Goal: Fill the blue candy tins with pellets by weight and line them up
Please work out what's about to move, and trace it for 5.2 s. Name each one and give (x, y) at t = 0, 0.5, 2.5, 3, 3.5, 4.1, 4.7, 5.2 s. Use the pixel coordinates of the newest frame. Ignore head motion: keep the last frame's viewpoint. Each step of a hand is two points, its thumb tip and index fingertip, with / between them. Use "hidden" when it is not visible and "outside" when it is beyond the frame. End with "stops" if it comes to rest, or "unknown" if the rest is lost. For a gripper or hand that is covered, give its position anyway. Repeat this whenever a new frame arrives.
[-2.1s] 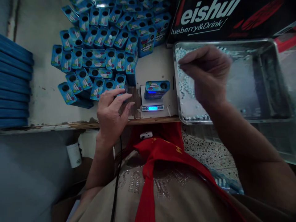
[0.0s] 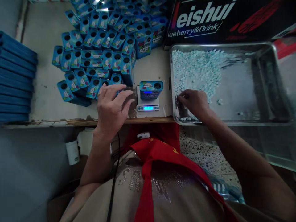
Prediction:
blue candy tin: (151, 89) (151, 89) hidden (21, 37) stops
blue candy tin: (116, 80) (116, 80) (118, 92) (148, 90) (147, 86) (147, 86) (147, 86) (167, 79)
handful of pale blue pellets: hidden hidden hidden hidden hidden hidden (216, 77) (208, 75)
right hand: (179, 98)/(178, 99) (177, 95)/(174, 93) (132, 91)/(126, 95) (153, 93)/(154, 96) (193, 92)/(191, 89) (173, 97)/(172, 98) (208, 69)/(218, 78) (211, 56)/(206, 72)

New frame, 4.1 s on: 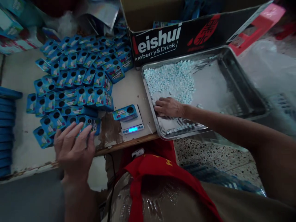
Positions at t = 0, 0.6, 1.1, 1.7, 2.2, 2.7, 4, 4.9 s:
blue candy tin: (125, 113) (125, 113) (142, 105) (168, 96) (156, 87) (155, 97) (167, 99) (127, 116)
handful of pale blue pellets: hidden (189, 90) (179, 93) (193, 80) hidden hidden hidden hidden
handful of pale blue pellets: hidden hidden hidden hidden hidden hidden (200, 85) (172, 102)
left hand: (95, 134)/(94, 124) (106, 142)/(107, 135) (145, 109)/(136, 99) (169, 101)/(165, 91) (162, 91)/(149, 82) (160, 105)/(146, 95) (168, 103)/(163, 94) (131, 123)/(123, 109)
right hand: (158, 112)/(158, 113) (180, 84)/(190, 91) (175, 78)/(177, 90) (219, 51)/(190, 72) (195, 84)/(188, 78) (171, 102)/(176, 104) (211, 58)/(202, 78) (167, 96)/(169, 95)

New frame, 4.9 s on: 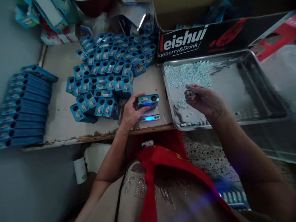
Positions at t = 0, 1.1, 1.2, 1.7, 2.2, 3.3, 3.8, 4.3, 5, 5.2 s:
handful of pale blue pellets: (190, 93) (186, 101) (186, 102) (183, 106) hidden hidden hidden hidden hidden hidden
left hand: (151, 107)/(144, 96) (149, 96)/(141, 91) (152, 95)/(143, 91) (159, 98)/(154, 93) (150, 93)/(142, 90) (143, 97)/(133, 93) (141, 105)/(131, 99) (139, 105)/(133, 97) (144, 101)/(142, 100) (151, 97)/(152, 96)
right hand: (186, 88)/(188, 87) (181, 98)/(182, 95) (181, 98)/(181, 96) (176, 100)/(177, 100) (163, 98)/(166, 98) (186, 96)/(189, 90) (161, 96)/(162, 95) (153, 100)/(153, 100) (173, 86)/(174, 85) (197, 89)/(198, 88)

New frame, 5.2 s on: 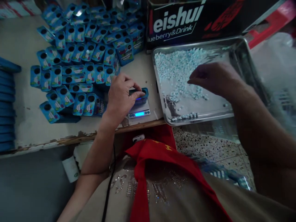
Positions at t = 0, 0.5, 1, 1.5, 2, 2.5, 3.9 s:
blue candy tin: (139, 96) (138, 97) (138, 97) (138, 97) (163, 88) (148, 81) (130, 104)
handful of pale blue pellets: hidden hidden (189, 90) (177, 86) (176, 89) (176, 92) hidden
left hand: (140, 92)/(140, 90) (119, 94)/(118, 92) (122, 97)/(115, 98) (129, 102)/(122, 95) (151, 91)/(163, 85) (153, 87)/(142, 81) (126, 98)/(119, 86)
right hand: (188, 82)/(189, 81) (172, 99)/(172, 99) (181, 87)/(183, 87) (166, 85)/(171, 83) (170, 73)/(168, 84) (173, 87)/(172, 83) (174, 94)/(173, 92)

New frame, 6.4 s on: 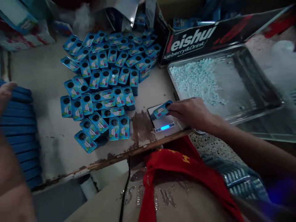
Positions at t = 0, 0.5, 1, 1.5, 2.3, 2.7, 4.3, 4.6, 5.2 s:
blue candy tin: (162, 110) (164, 108) (164, 108) (164, 108) (181, 98) (184, 96) (6, 84) (13, 80) (13, 80)
blue candy tin: (129, 97) (129, 97) (129, 97) (129, 97) (129, 97) (129, 97) (130, 101) (144, 105) (169, 112)
right hand: (167, 111)/(168, 114) (201, 105)/(203, 104) (193, 112)/(189, 106) (186, 112)/(181, 99) (198, 96)/(194, 99) (201, 98)/(199, 96) (140, 96)/(133, 101) unknown

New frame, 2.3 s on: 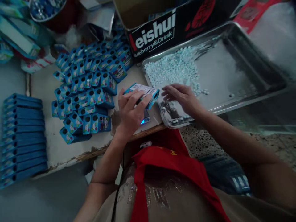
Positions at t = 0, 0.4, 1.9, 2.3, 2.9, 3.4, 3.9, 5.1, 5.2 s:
blue candy tin: (142, 95) (147, 93) (20, 100) (23, 96) stops
blue candy tin: (104, 98) (104, 98) (104, 103) (115, 105) (134, 109) (134, 109) (134, 109) (144, 81) (134, 93)
left hand: (141, 101)/(148, 96) (145, 97)/(151, 91) (21, 78)/(11, 91) (10, 87)/(1, 90) unknown
right hand: (163, 90)/(162, 94) (162, 93)/(160, 91) (112, 97)/(111, 102) unknown

